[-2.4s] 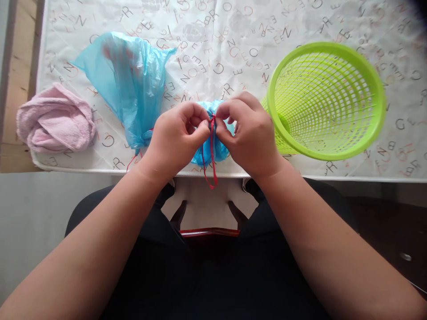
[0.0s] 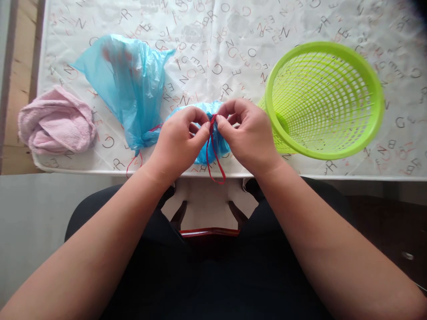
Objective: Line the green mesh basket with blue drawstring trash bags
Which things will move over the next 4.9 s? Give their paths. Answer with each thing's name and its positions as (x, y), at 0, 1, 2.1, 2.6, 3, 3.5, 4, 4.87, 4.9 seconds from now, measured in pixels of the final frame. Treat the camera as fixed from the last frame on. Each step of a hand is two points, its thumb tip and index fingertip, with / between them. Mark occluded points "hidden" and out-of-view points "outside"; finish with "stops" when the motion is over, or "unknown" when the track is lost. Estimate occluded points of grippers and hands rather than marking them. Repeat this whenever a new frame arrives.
left hand: (207, 126)/(208, 127) (207, 129)/(207, 133) (212, 121)/(210, 124) (204, 122)/(207, 119) (202, 129)/(207, 130) (209, 125)/(211, 126) (207, 125)/(209, 123) (211, 134)/(211, 132) (210, 135)/(211, 132)
right hand: (215, 116)/(216, 120) (214, 125)/(216, 127) (215, 118)/(214, 123) (213, 117)/(211, 122) (216, 126)/(212, 127) (218, 123)/(219, 125) (218, 124)/(219, 126) stops

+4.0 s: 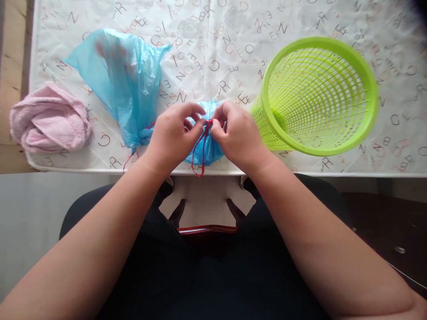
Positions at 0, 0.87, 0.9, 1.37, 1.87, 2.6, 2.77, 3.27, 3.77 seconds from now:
blue drawstring trash bag: (205, 142) (202, 145) (202, 145) (203, 143) (197, 135) (192, 136) stops
left hand: (203, 122)/(205, 120) (207, 132)/(207, 129) (206, 132)/(207, 130) (197, 121)/(199, 123) (194, 126)/(183, 135) (162, 66)/(159, 99) unknown
right hand: (214, 122)/(215, 123) (215, 124)/(214, 124) (215, 124)/(214, 124) (210, 128)/(212, 128) (210, 134)/(210, 132) (211, 129)/(211, 130) (214, 128)/(213, 128) (209, 133)/(207, 133) (210, 119)/(209, 121)

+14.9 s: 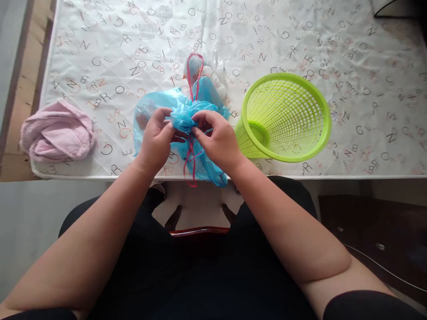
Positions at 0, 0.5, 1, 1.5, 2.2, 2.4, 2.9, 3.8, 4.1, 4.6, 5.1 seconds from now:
blue drawstring trash bag: (162, 111) (163, 110) (170, 119) (159, 112) (163, 111) (163, 111) (167, 112) (166, 110) (165, 115) (166, 114) (168, 119)
left hand: (180, 119)/(175, 118) (184, 117)/(176, 120) (161, 116)/(156, 108) (191, 128)/(182, 130) (188, 127)/(185, 129) (186, 128)/(184, 130) (182, 129)/(177, 119) (187, 119)/(180, 125) (193, 125)/(188, 128) (189, 131)/(188, 131) unknown
right hand: (192, 129)/(191, 124) (192, 121)/(198, 121) (202, 119)/(198, 123) (199, 120)/(198, 124) (191, 127)/(195, 127) (196, 125)/(197, 129) (205, 111)/(209, 118) (200, 118)/(208, 117) (201, 131)/(203, 126) (196, 127)/(199, 130) (202, 117)/(203, 121)

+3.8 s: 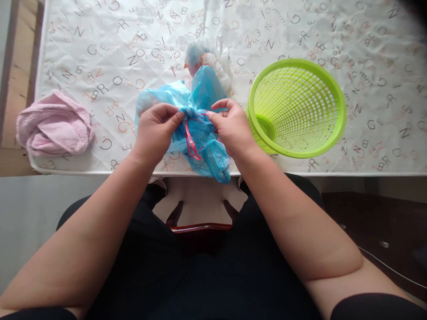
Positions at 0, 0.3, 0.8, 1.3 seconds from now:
blue drawstring trash bag: (165, 100) (165, 105) (166, 105) (168, 109)
left hand: (189, 111)/(181, 117) (195, 117)/(190, 121) (191, 124)/(190, 124) unknown
right hand: (203, 109)/(211, 109) (203, 124)/(206, 118) (198, 119)/(202, 122) (205, 109)/(207, 113)

